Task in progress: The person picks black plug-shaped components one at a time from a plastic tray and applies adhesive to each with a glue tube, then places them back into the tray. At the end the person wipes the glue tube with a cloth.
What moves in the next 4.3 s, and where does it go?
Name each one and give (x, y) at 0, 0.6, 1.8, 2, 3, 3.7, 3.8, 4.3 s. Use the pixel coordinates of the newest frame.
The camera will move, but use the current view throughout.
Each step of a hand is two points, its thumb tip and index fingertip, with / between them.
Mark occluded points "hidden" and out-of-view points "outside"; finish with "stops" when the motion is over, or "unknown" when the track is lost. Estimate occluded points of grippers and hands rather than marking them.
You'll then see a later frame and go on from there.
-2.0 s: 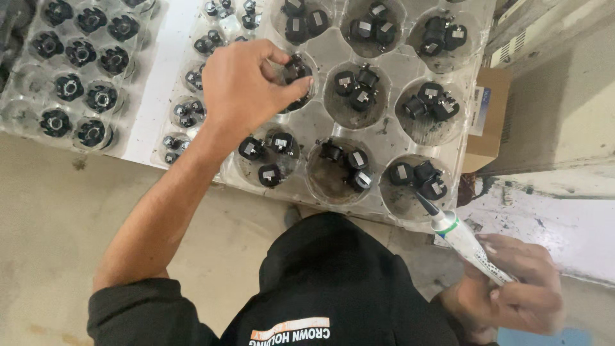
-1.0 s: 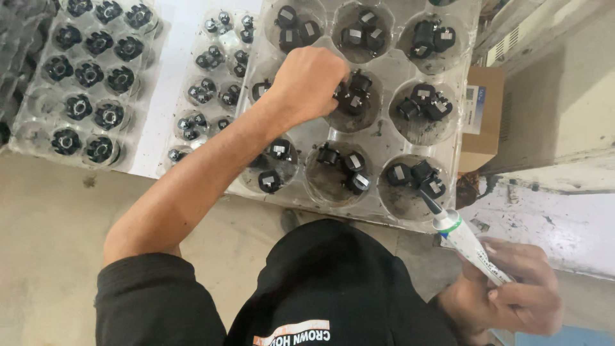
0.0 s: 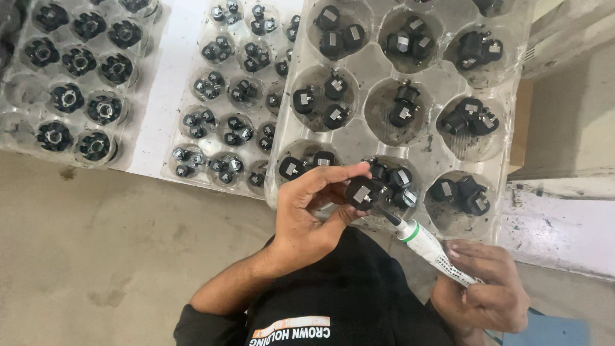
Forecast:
white glue tube: (429, 249) (423, 246) (430, 258) (428, 261) (493, 268) stops
black plug component: (361, 193) (364, 195) (370, 225) (370, 224) (382, 112) hidden hidden hidden
left hand: (359, 208)/(366, 169) (362, 212)/(370, 173) (359, 239)/(372, 209) (359, 238)/(373, 208) (381, 124)/(372, 101) (403, 124)/(407, 123) (403, 124)/(407, 122) (396, 139)/(397, 137)
right hand: (449, 245)/(470, 280) (433, 255)/(463, 284) (441, 275)/(471, 295) (445, 271)/(472, 297) (496, 275)/(533, 312) (501, 280)/(530, 316) (500, 278)/(528, 314) (509, 277)/(526, 309)

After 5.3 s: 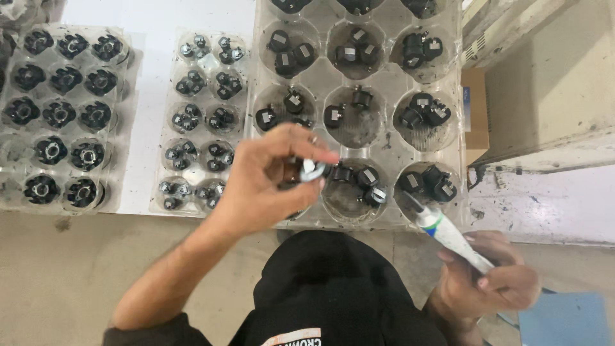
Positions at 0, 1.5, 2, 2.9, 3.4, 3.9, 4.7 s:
white glue tube: (449, 235) (381, 253) (389, 253) (387, 251) (456, 252) (477, 245) (477, 234)
black plug component: (311, 170) (307, 217) (309, 223) (318, 228) (322, 187) (367, 132) (367, 133)
left hand: (325, 185)/(335, 160) (312, 230)/(308, 195) (318, 237)/(312, 202) (308, 242)/(323, 213) (327, 206)/(324, 168) (355, 140)/(373, 121) (373, 101)/(380, 77)
right hand: (452, 241)/(489, 272) (391, 264)/(424, 279) (401, 266)/(434, 283) (402, 257)/(430, 274) (461, 266)/(498, 281) (477, 252)/(512, 283) (477, 239)/(504, 272)

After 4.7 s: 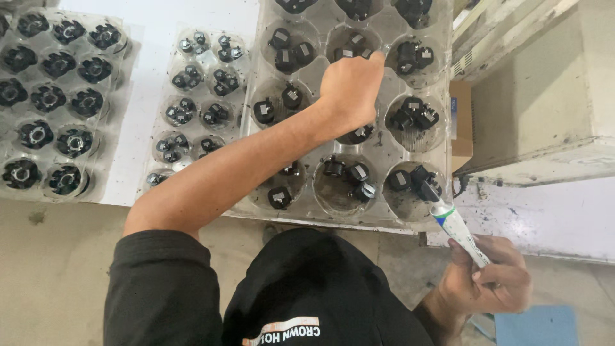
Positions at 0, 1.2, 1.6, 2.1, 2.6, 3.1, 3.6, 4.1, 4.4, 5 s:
white glue tube: (457, 231) (380, 236) (380, 239) (380, 240) (395, 241) (387, 239) (384, 239) (468, 253) (455, 258) (426, 268)
black plug component: hidden (321, 194) (321, 195) (321, 195) (334, 213) (329, 210) (326, 210) (344, 103) (353, 95) (350, 98)
left hand: (366, 102)/(373, 80) (318, 210)/(321, 172) (325, 213)/(323, 173) (326, 213)/(324, 175) (330, 228)/(335, 194) (321, 223)/(332, 195) (314, 218)/(333, 198) (339, 118)/(349, 87) (342, 86)/(341, 84) (341, 93)/(341, 95)
right hand: (457, 234)/(481, 267) (397, 235)/(420, 266) (398, 237)/(420, 273) (398, 241)/(418, 272) (410, 242)/(430, 268) (406, 247)/(423, 265) (404, 240)/(426, 271) (475, 252)/(501, 286) (459, 258)/(483, 293) (426, 270)/(448, 302)

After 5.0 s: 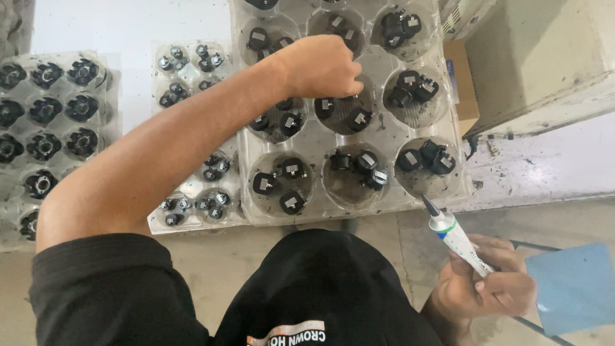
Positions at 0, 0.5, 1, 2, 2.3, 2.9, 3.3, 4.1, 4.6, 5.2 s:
white glue tube: (458, 242) (445, 245) (459, 227) (402, 227) (398, 227) (395, 224) (397, 227) (408, 228) (407, 231) (480, 212)
black plug component: (340, 161) (339, 163) (326, 175) (323, 201) (323, 194) (326, 192) (326, 193) (344, 211) (344, 212) (340, 174)
left hand: (335, 79)/(335, 81) (340, 171)/(330, 148) (330, 193)/(312, 172) (338, 202)/(328, 183) (326, 206)/(318, 174) (330, 211)/(324, 173) (332, 211)/(323, 174) (341, 225)/(346, 193) (337, 220)/(348, 197) (346, 188)/(330, 172)
right hand: (458, 244)/(487, 272) (445, 247)/(468, 280) (463, 232)/(495, 256) (410, 222)/(451, 243) (411, 220)/(443, 247) (414, 219)/(441, 250) (413, 224)/(441, 254) (422, 230)/(450, 254) (424, 234)/(455, 258) (481, 209)/(521, 244)

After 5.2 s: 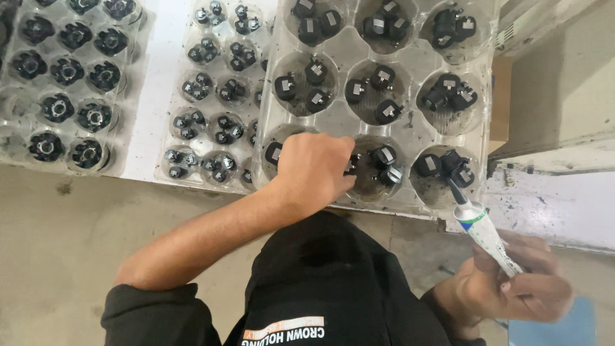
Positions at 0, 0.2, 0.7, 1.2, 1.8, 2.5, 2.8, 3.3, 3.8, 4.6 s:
white glue tube: (484, 234) (487, 235) (481, 237) (499, 250) (413, 240) (407, 237) (408, 236) (417, 241) (416, 235) (484, 241)
black plug component: (390, 176) (390, 176) (396, 180) (369, 184) (350, 193) (349, 187) (348, 185) (361, 205) (359, 198) (374, 176)
left hand: (354, 179)/(342, 159) (357, 184)/(347, 160) (384, 189)/(383, 177) (365, 207)/(360, 175) (347, 206)/(351, 175) (348, 204)/(353, 164) (347, 202)/(351, 164) (353, 218)/(366, 187) (348, 208)/(365, 184) (361, 192)/(382, 163)
right hand: (486, 231)/(517, 275) (486, 233)/(517, 276) (488, 240)/(513, 276) (492, 251)/(528, 283) (430, 233)/(458, 265) (425, 241)/(449, 270) (424, 243)/(450, 271) (432, 246)/(461, 271) (432, 241)/(457, 264) (505, 242)/(528, 282)

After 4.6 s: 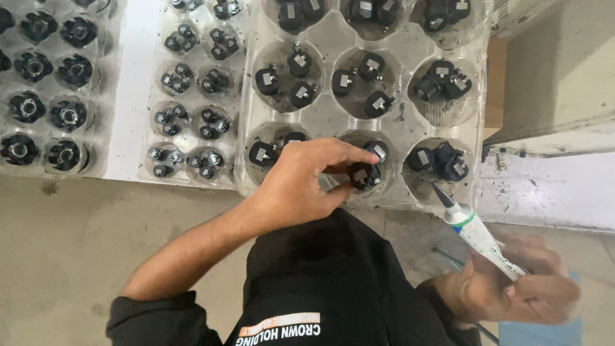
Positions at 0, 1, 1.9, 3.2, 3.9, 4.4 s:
white glue tube: (478, 236) (479, 238) (455, 229) (404, 238) (419, 250) (414, 248)
black plug component: (377, 151) (377, 151) (375, 174) (339, 190) (354, 214) (353, 215)
left hand: (350, 191)/(372, 161) (355, 194)/(375, 177) (374, 193)/(358, 171) (340, 204)/(346, 164) (352, 233)/(359, 192) (343, 229)/(357, 196)
right hand: (500, 238)/(523, 277) (491, 237)/(520, 273) (456, 229)/(494, 266) (430, 242)/(450, 272) (428, 260)/(458, 279) (432, 247)/(457, 281)

